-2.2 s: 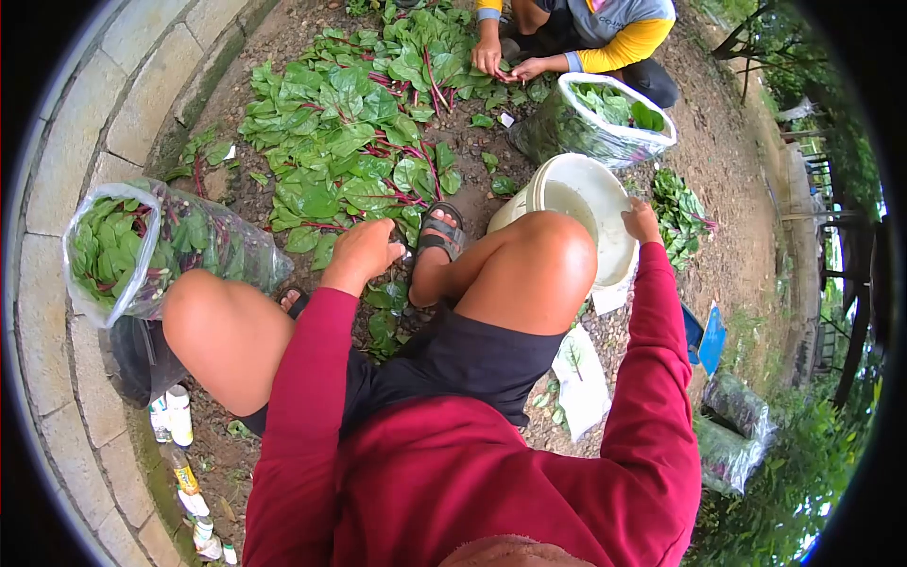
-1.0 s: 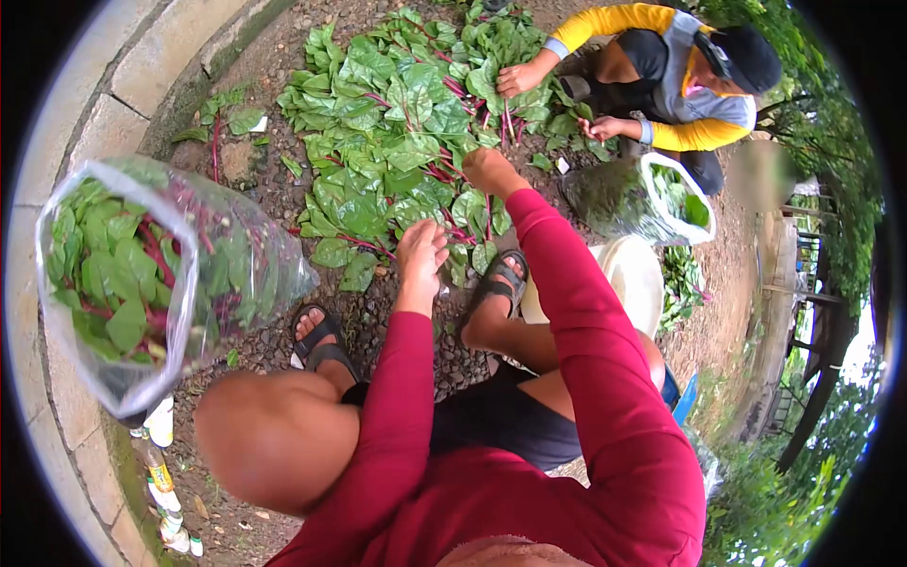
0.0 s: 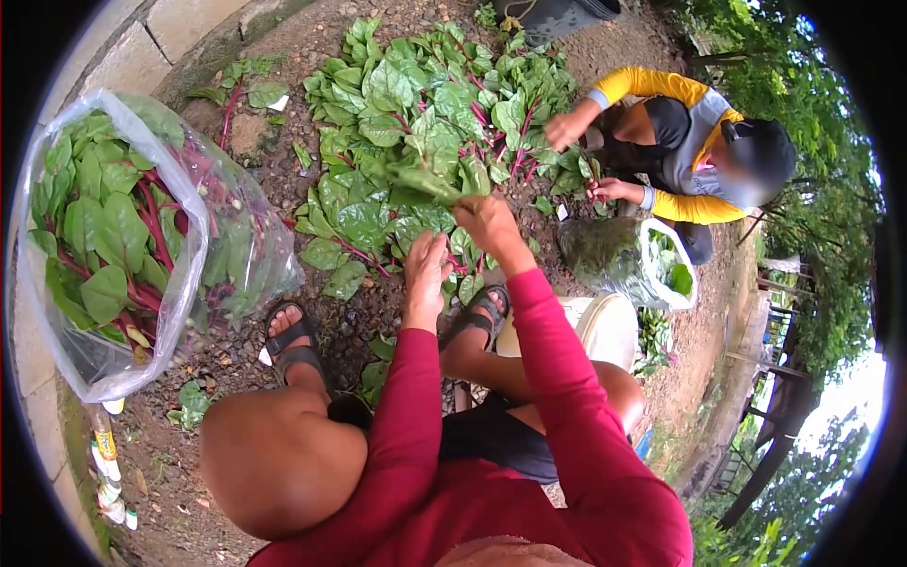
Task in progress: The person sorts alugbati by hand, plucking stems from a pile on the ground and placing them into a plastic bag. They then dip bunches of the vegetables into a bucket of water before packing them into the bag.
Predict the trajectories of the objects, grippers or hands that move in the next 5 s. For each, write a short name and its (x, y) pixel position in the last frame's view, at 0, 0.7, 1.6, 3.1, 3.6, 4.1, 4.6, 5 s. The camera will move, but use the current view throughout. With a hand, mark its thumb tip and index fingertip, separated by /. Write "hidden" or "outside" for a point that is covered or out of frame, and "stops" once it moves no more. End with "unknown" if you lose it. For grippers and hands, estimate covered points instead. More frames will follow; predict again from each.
bunch of alugbati stems: (422, 184) (411, 255) (413, 248) (395, 243) (390, 246) (369, 246) (372, 240) (377, 236)
left hand: (438, 235)/(434, 234) (427, 280)/(422, 281) (420, 262)/(424, 266) (417, 257)/(419, 272) (412, 262)/(414, 268) (396, 260)/(381, 252) (407, 255)/(397, 250) (404, 260)/(403, 259)
right hand: (458, 213)/(457, 207) (414, 183)/(426, 182) (431, 293)/(434, 283) (443, 189)/(442, 191) (422, 292)/(417, 284) (463, 206)/(463, 204) (462, 212)/(460, 207) (417, 287)/(409, 279)

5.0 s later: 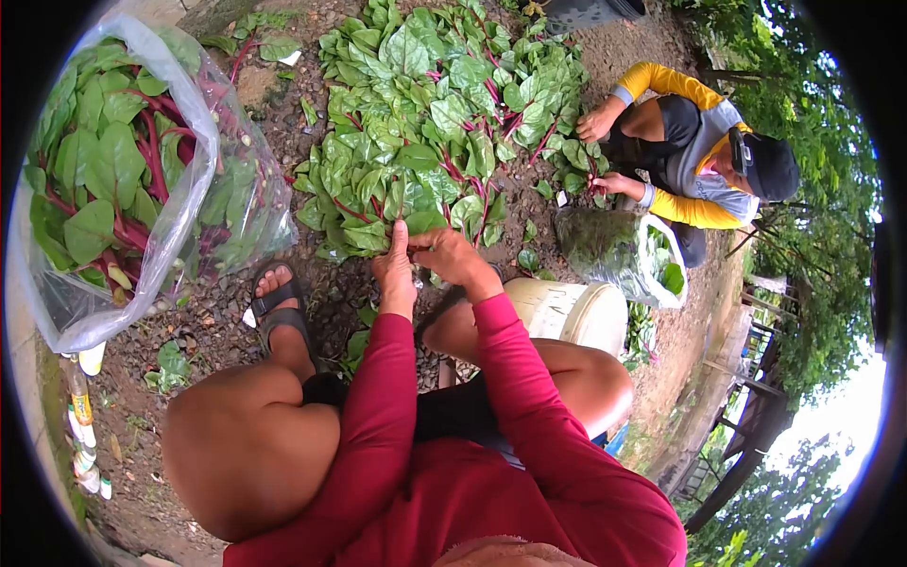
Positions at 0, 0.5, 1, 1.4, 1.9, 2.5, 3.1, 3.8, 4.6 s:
bunch of alugbati stems: (380, 198) (367, 200) (369, 200) (370, 203) (367, 201) (375, 205) (359, 202) (333, 175) (366, 202)
left hand: (404, 225)/(403, 226) (395, 220)/(387, 215) (397, 223)/(386, 215) (398, 228)/(389, 222) (396, 227)/(387, 221) (410, 224)/(405, 219) (396, 228)/(381, 224) (368, 198)/(343, 191) (406, 223)/(402, 226)
right hand: (416, 254)/(409, 245) (453, 171)/(459, 167) (458, 170)/(459, 165) (457, 221)/(466, 212) (461, 190)/(448, 202) (428, 238)/(427, 215) (456, 243)/(454, 230) (449, 233)/(454, 226) (430, 222)/(431, 213)

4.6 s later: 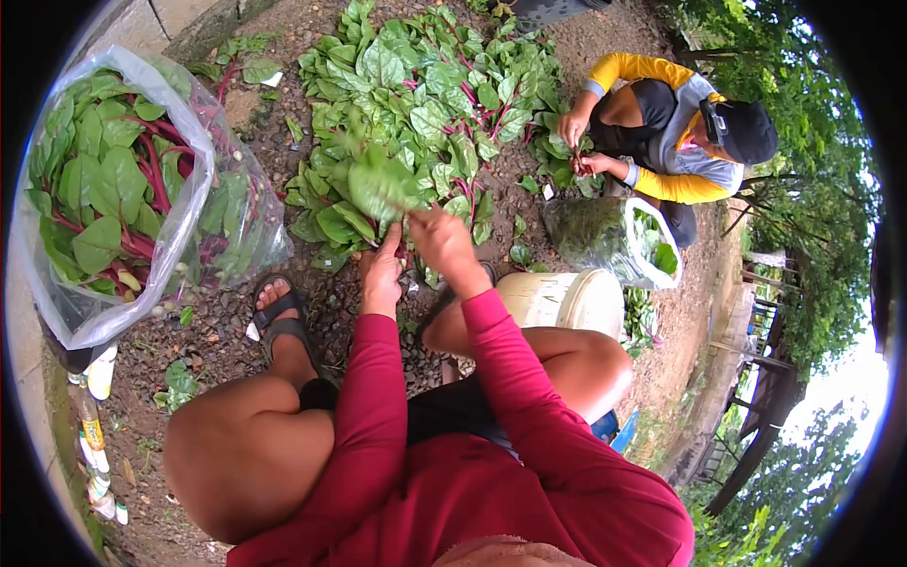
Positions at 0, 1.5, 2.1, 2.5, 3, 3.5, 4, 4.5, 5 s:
bunch of alugbati stems: (354, 210) (350, 205) (356, 207) (349, 211) (359, 195) (353, 188) (463, 159) (682, 309) (580, 347)
left hand: (394, 226)/(391, 229) (378, 222)/(377, 229) (393, 235)/(383, 231) (392, 234)/(384, 229) (386, 213)/(395, 224) (397, 214)/(405, 214) (442, 224)/(435, 213) (494, 253)/(475, 204) (447, 282)/(442, 207)
right hand: (416, 222)/(416, 214) (466, 234)/(473, 233) (476, 207)/(477, 202) (403, 232)/(400, 221) (407, 223)/(418, 213) (405, 221)/(411, 207) (506, 200)/(516, 201) (690, 349)/(688, 343) (605, 353)/(605, 342)

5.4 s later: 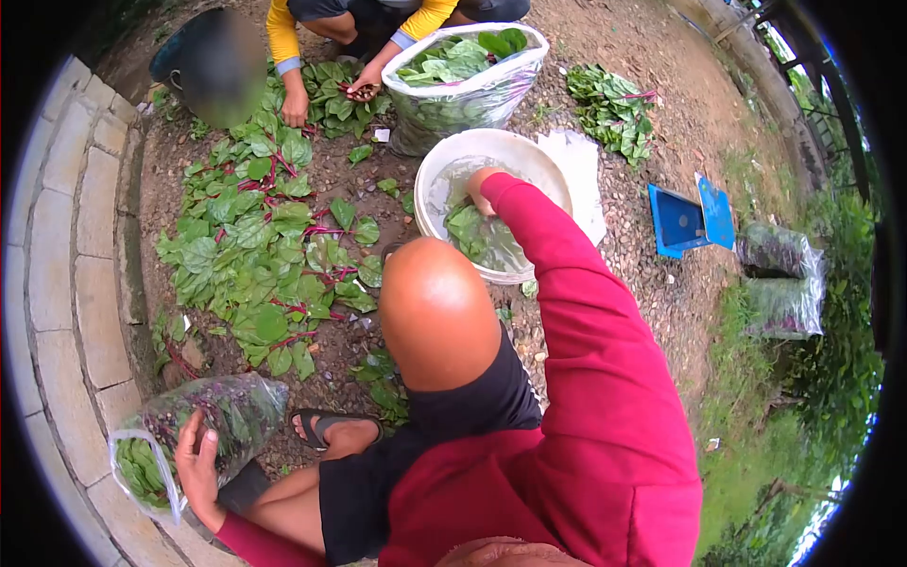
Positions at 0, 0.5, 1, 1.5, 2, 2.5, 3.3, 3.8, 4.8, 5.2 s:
clear plastic bag of alugbati: (203, 435) (203, 435) (203, 435) (194, 432) (183, 444) (182, 443) (190, 427) (189, 418) (189, 431) (185, 440)
bunch of alugbati stems: (475, 227) (490, 221) (524, 182) (535, 153) (507, 142) (522, 144) (326, 132) (142, 296) (144, 553) outside
left hand: (208, 433)/(198, 413) (189, 428)/(178, 408) (139, 479)/(126, 465) (190, 491)/(167, 479) (180, 501)/(173, 499) (178, 504)/(171, 499) (119, 494)/(112, 499) (122, 486)/(125, 490) (126, 499)/(125, 491) (129, 504)/(129, 498)
right hand: (494, 213)/(488, 205) (497, 222)/(498, 214) (556, 173)/(554, 167) (579, 145)/(579, 136) (558, 124)/(552, 110) (561, 125)/(555, 114) (373, 97)/(385, 86) (165, 232)/(164, 204) (147, 471)/(157, 455) (159, 497)/(126, 474)

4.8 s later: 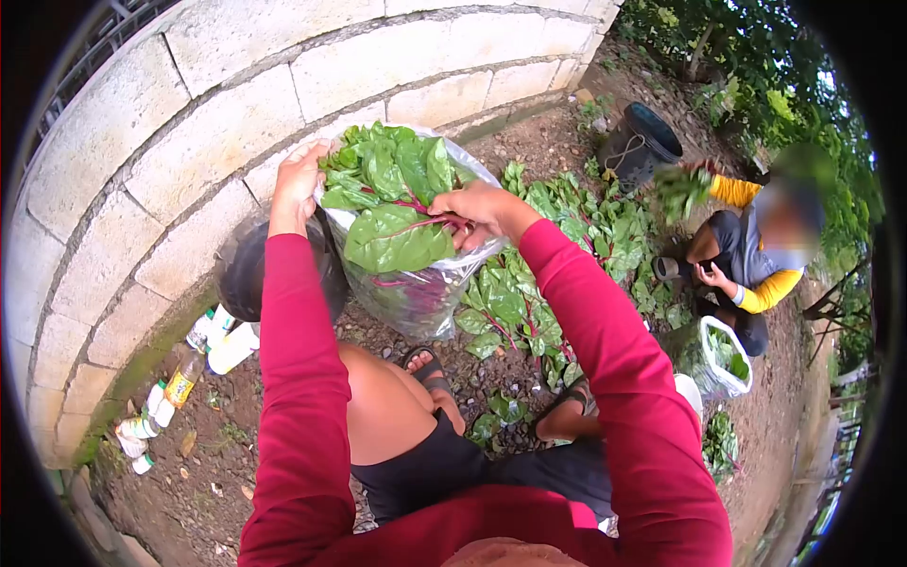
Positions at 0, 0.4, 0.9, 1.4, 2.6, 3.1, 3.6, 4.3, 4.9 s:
clear plastic bag of alugbati: (407, 244) (400, 240) (406, 237) (391, 232) (380, 235) (392, 234) stops
bunch of alugbati stems: (394, 196) (375, 199) (393, 187) (389, 195) (384, 201) (404, 179) stops
left hand: (325, 142)/(331, 143) (318, 146)/(321, 147) (324, 166)/(328, 177) (311, 159)/(308, 168) (319, 180)/(299, 177) (310, 174)/(303, 174) (273, 165)/(277, 163) (420, 138)/(415, 130) (612, 308)/(608, 305)
right hand: (429, 208)/(443, 224) (415, 229)/(424, 171) (420, 209)/(424, 187) (405, 256)/(417, 226) (375, 231)/(382, 199) (458, 179)/(464, 170) (495, 154)/(487, 148) (612, 272)/(611, 275) (649, 317)/(647, 315)

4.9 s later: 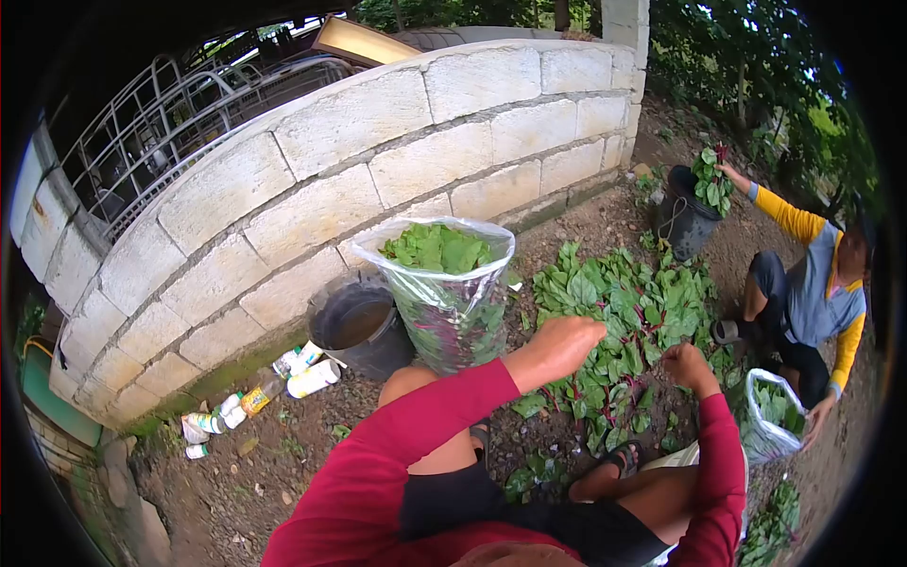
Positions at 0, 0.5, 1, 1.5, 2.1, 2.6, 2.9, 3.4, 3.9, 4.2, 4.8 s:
left hand: (593, 341)/(589, 339) (600, 369)/(589, 364) (582, 357)/(577, 346) (580, 354)/(574, 342) (582, 362)/(577, 349) (579, 350)/(576, 345) (578, 349)/(575, 343) (584, 353)/(580, 343) (586, 351)/(582, 340) (584, 352)/(580, 342) (581, 341)/(577, 330)
right hand: (668, 365)/(666, 364) (674, 369)/(673, 368) (690, 378)/(689, 377) (681, 384)/(680, 381) (679, 386)/(677, 383) (687, 386)/(687, 386) (689, 385)/(689, 386) (662, 387)/(661, 387) (619, 396)/(619, 398) (622, 401)/(620, 398) (626, 365)/(628, 367)

